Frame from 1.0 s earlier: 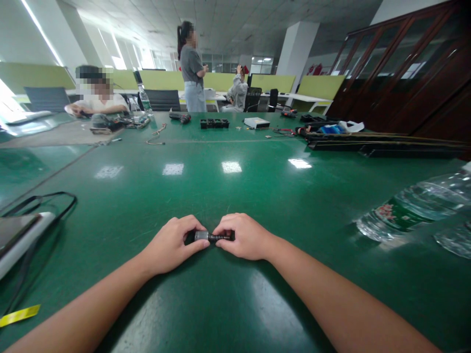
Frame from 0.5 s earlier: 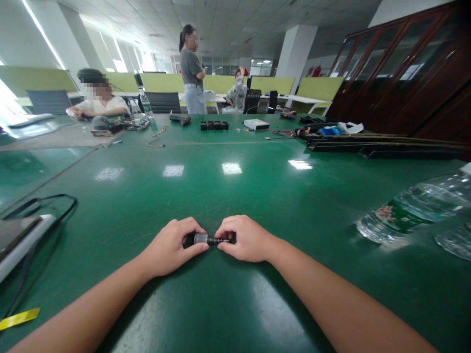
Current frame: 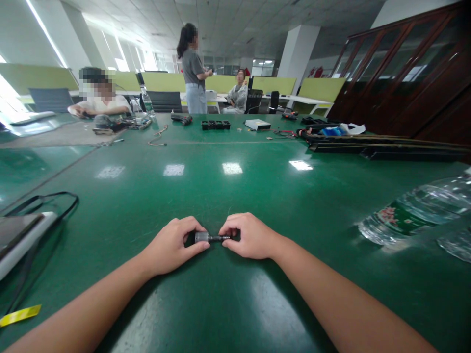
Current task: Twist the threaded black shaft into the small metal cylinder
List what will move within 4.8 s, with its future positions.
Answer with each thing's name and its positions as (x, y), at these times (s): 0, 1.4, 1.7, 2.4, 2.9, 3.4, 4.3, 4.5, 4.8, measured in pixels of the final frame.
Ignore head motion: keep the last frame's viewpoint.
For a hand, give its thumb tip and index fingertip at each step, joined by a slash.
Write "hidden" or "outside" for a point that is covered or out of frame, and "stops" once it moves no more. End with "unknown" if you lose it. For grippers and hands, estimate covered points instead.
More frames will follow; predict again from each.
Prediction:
black coil spring: (222, 237) (240, 229) (238, 231) (218, 236) stops
right hand: (226, 243)/(221, 241) (237, 234)/(233, 232) (235, 237)/(232, 235) (228, 241)/(215, 224) (225, 244)/(216, 233) (219, 247)/(213, 239) stops

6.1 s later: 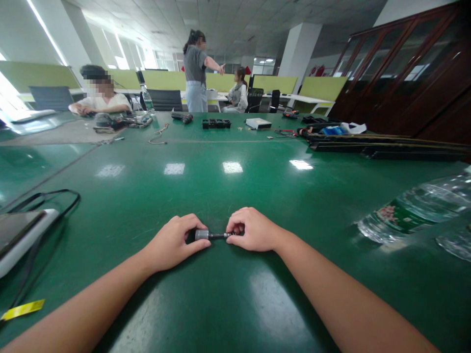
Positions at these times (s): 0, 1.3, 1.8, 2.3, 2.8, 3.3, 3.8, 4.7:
black coil spring: (233, 233) (218, 235) (217, 236) (219, 236) (220, 236) (220, 237) (221, 236) (232, 234)
right hand: (229, 241)/(229, 238) (225, 244)/(213, 230) (222, 245)/(213, 233) (216, 244)/(210, 238) (219, 242)/(213, 240) (222, 241)/(215, 241) (221, 244)/(219, 239) (226, 240)/(227, 237)

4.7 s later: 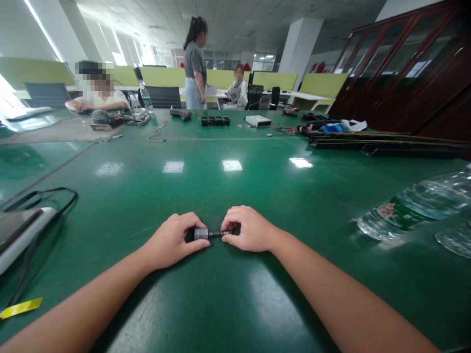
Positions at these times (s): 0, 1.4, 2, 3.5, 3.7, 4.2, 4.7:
black coil spring: (230, 231) (216, 234) (217, 234) (229, 232) (240, 225) (235, 228) (216, 234)
right hand: (225, 238)/(226, 234) (224, 237)/(211, 226) (217, 242)/(212, 235) (223, 240)/(223, 235) (234, 232)/(233, 229) (229, 236)/(229, 233) (223, 239)/(211, 228)

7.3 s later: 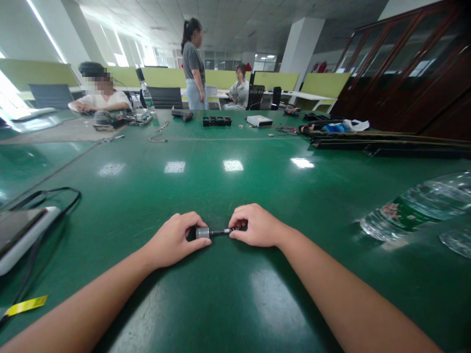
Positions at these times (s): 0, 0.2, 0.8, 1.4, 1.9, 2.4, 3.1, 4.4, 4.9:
black coil spring: (238, 227) (242, 225) (218, 233) (218, 234) (219, 234) (221, 233) (221, 233) (238, 228) (218, 232)
right hand: (232, 234)/(231, 232) (236, 230)/(235, 228) (225, 238)/(213, 226) (223, 239)/(214, 229) (219, 242)/(214, 234) (216, 240)/(212, 236) (223, 239)/(218, 237) (231, 234)/(231, 232) (227, 239)/(212, 224)

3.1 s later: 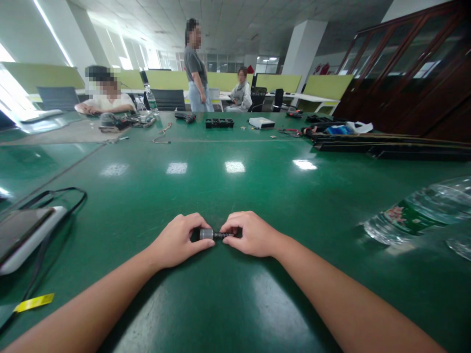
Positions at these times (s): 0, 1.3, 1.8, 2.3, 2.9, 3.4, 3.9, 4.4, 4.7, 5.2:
black coil spring: (224, 234) (241, 229) (221, 233) (221, 235) (222, 235) (223, 235) (224, 236) (226, 236) (233, 235) (242, 230)
right hand: (226, 241)/(221, 238) (234, 236)/(234, 234) (230, 241)/(215, 226) (228, 239)/(216, 227) (224, 243)/(216, 234) (221, 242)/(216, 239) (224, 242)/(219, 240) (227, 243)/(223, 240) (230, 242)/(228, 239) (236, 238)/(235, 236)

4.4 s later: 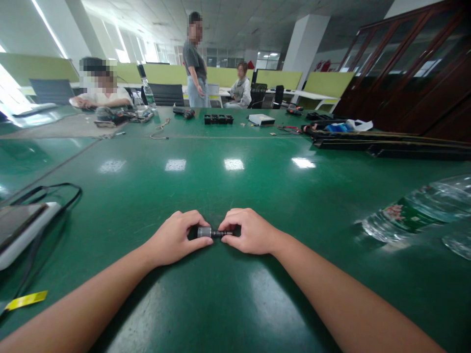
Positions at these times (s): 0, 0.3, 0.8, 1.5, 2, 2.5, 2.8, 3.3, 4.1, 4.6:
black coil spring: (224, 233) (231, 232) (240, 227) (220, 232) (219, 234) (219, 235) (219, 234) (221, 235) (222, 234) (240, 228)
right hand: (225, 240)/(221, 237) (227, 239)/(226, 236) (234, 235)/(233, 233) (229, 240)/(214, 226) (228, 239)/(214, 225) (224, 240)/(222, 236) (223, 241)/(221, 237) (219, 241)/(214, 237) (223, 241)/(219, 237) (234, 236)/(233, 233)

